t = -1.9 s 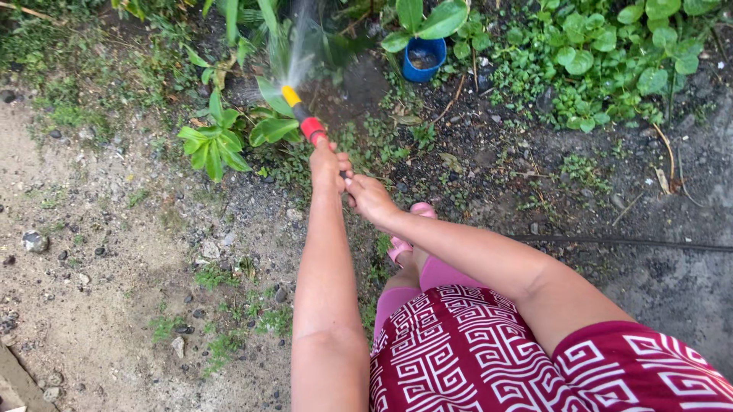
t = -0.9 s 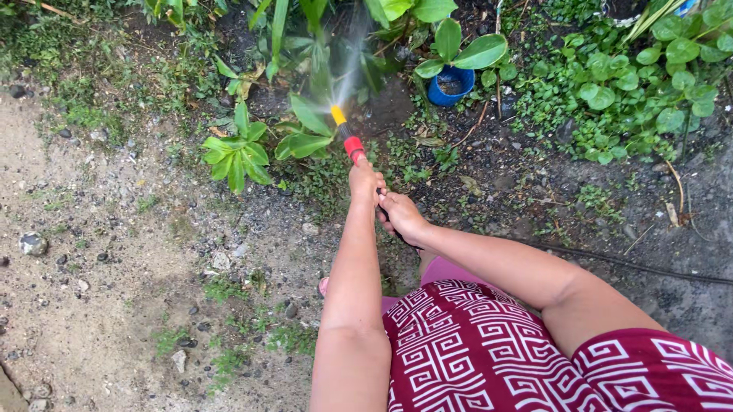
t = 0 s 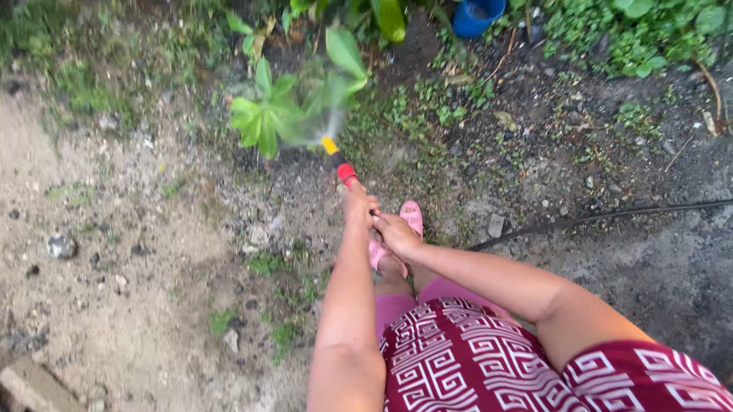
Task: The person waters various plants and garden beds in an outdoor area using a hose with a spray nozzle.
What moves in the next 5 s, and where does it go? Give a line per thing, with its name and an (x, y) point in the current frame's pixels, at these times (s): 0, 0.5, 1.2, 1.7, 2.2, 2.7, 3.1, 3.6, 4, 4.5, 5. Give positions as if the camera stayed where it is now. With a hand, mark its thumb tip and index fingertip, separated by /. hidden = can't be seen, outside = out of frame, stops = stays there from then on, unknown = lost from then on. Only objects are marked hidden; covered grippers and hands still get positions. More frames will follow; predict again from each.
black garden hose with red and yellow spray nozzle: (345, 172) (388, 101) (229, 31) (99, 1) outside outside outside outside outside outside (271, 0)
left hand: (352, 177)/(364, 186) (390, 116)/(398, 129) (242, 54)/(256, 69) (118, 25)/(140, 45) (254, 15)/(263, 32) (260, 9)/(271, 31) outside (270, 10)/(279, 30) outside outside/(205, 10) (279, 23)/(284, 45)
right hand: (375, 218)/(374, 230) (408, 162)/(407, 177) (250, 110)/(248, 126) (137, 96)/(131, 111) (238, 66)/(230, 83) (252, 64)/(243, 79) (264, 40)/(255, 57) (255, 68)/(246, 78) (181, 46)/(173, 59) (186, 53)/(179, 68) (257, 84)/(246, 92)

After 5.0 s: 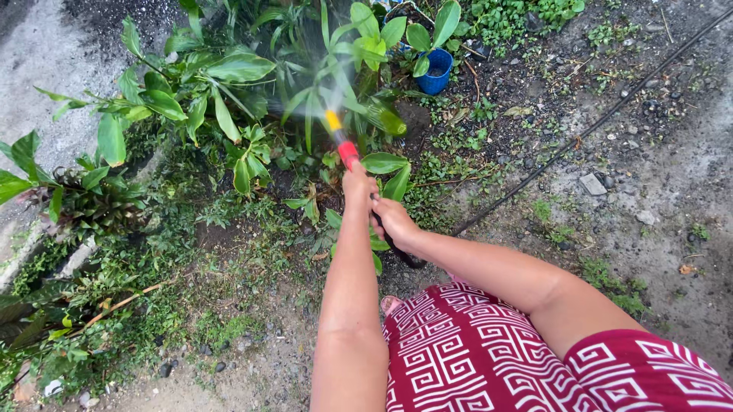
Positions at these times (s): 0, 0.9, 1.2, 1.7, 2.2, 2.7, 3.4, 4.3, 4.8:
black garden hose with red and yellow spray nozzle: (347, 150) (302, 184) (312, 176) (292, 235) (248, 279) (210, 309) (139, 380) (177, 318) (135, 389)
left hand: (354, 161)/(363, 172) (311, 187)/(324, 193) (322, 185)/(334, 190) (304, 237)/(316, 236) (262, 278)/(275, 273) (227, 308)/(243, 303) (161, 377)/(181, 370) (197, 317)/(213, 314) (157, 383)/(174, 375)
right hand: (374, 203)/(372, 213) (341, 219)/(342, 229) (350, 220)/(348, 230) (339, 254)/(344, 263) (305, 289)/(313, 296) (268, 330)/(273, 338) (205, 399)/(211, 408) (227, 334)/(234, 343) (189, 395)/(201, 402)

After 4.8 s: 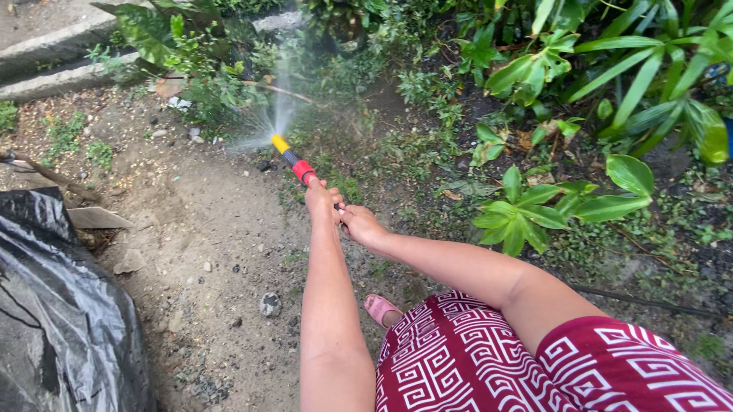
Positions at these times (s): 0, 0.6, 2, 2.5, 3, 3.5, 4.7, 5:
black garden hose with red and yellow spray nozzle: (302, 169) (202, 208) (253, 161) (228, 178) (322, 137) (277, 153) (332, 137) (363, 142)
left hand: (311, 179)/(323, 184) (215, 214)/(229, 218) (266, 170)/(278, 175) (243, 186)/(253, 191) (332, 147)/(341, 157) (288, 160)/(299, 169) (341, 150)/(347, 158) (364, 155)/(372, 167)
right hand: (340, 213)/(343, 226) (241, 247)/(242, 259) (284, 206)/(284, 218) (261, 220)/(262, 231) (339, 193)/(336, 203) (302, 202)/(300, 213) (344, 198)/(338, 206) (358, 204)/(348, 213)

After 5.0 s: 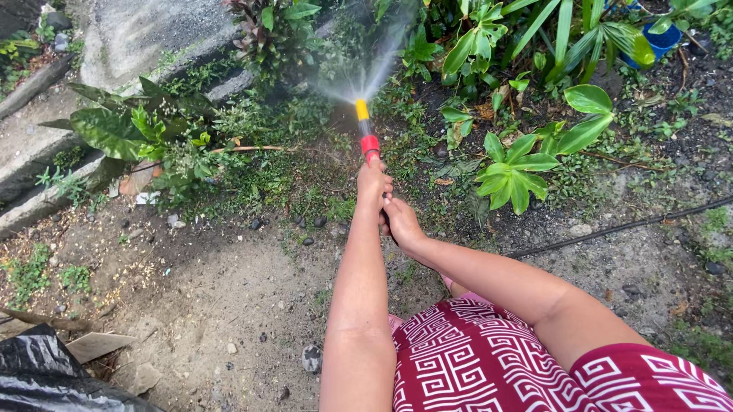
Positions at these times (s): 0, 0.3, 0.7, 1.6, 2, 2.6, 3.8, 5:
black garden hose with red and yellow spray nozzle: (369, 143) (326, 165) (253, 219) (376, 140) (430, 132) (322, 163) (327, 157) (205, 288)
left hand: (371, 157)/(381, 166) (334, 175)/(345, 181) (265, 222)/(280, 222) (380, 154)/(390, 164) (430, 145)/(437, 157) (333, 172)/(343, 178) (336, 167)/(348, 173) (223, 285)/(238, 278)
right hand: (387, 200)/(380, 212) (357, 212)/(355, 224) (305, 237)/(312, 248) (397, 197)/(391, 206) (435, 192)/(426, 202) (360, 205)/(360, 218) (363, 200)/(361, 213) (266, 284)/(280, 293)

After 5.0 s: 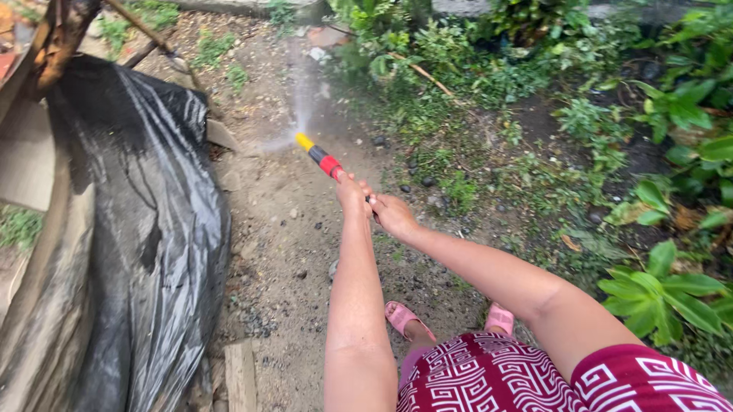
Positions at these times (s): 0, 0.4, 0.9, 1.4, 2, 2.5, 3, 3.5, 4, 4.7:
black garden hose with red and yellow spray nozzle: (329, 164) (201, 134) (50, 116) (100, 101) outside (148, 96) (89, 71) (5, 30) (153, 65) (278, 97)
left hand: (339, 171)/(352, 175) (219, 142)/(237, 142) (83, 122)/(110, 121) (121, 108)/(140, 110) (8, 32)/(37, 33) (166, 106)/(182, 107) (113, 82)/(131, 83) (35, 40)/(60, 40) (173, 71)/(187, 73) (292, 104)/(303, 104)
right hand: (372, 200)/(374, 214) (262, 166)/(272, 180) (149, 147)/(166, 167) (171, 125)/(186, 146) (99, 67)/(119, 93) (211, 124)/(218, 141) (165, 102)/(175, 121) (108, 70)/(121, 90) (208, 79)/(216, 94) (311, 94)/(318, 104)

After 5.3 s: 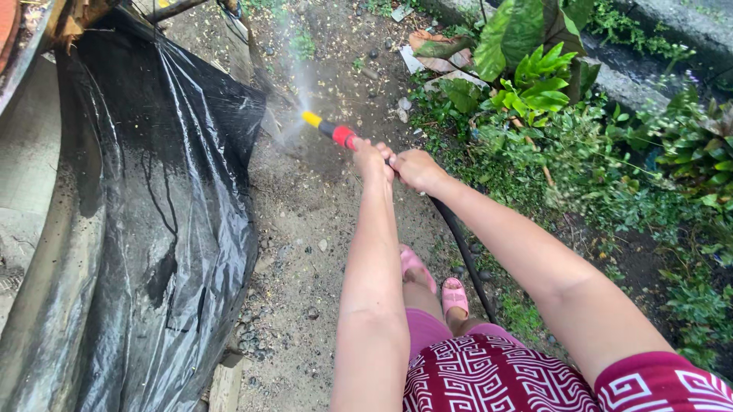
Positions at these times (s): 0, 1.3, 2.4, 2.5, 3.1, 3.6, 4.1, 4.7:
black garden hose with red and yellow spray nozzle: (342, 136) (355, 80) (348, 95) (352, 97) (345, 77) (360, 121) (360, 122) (328, 69)
left hand: (354, 139)/(369, 139) (367, 85)/(380, 83) (354, 107)/(368, 103) (357, 109)/(371, 104) (351, 88)/(366, 85) (370, 132)/(379, 127) (367, 135)/(379, 131) (336, 80)/(350, 77)
right hand: (394, 159)/(400, 178) (397, 74)/(407, 87) (389, 86)/(398, 101) (391, 86)/(398, 100) (389, 70)/(395, 86) (400, 109)/(407, 123) (401, 114)/(405, 126) (377, 67)/(382, 84)

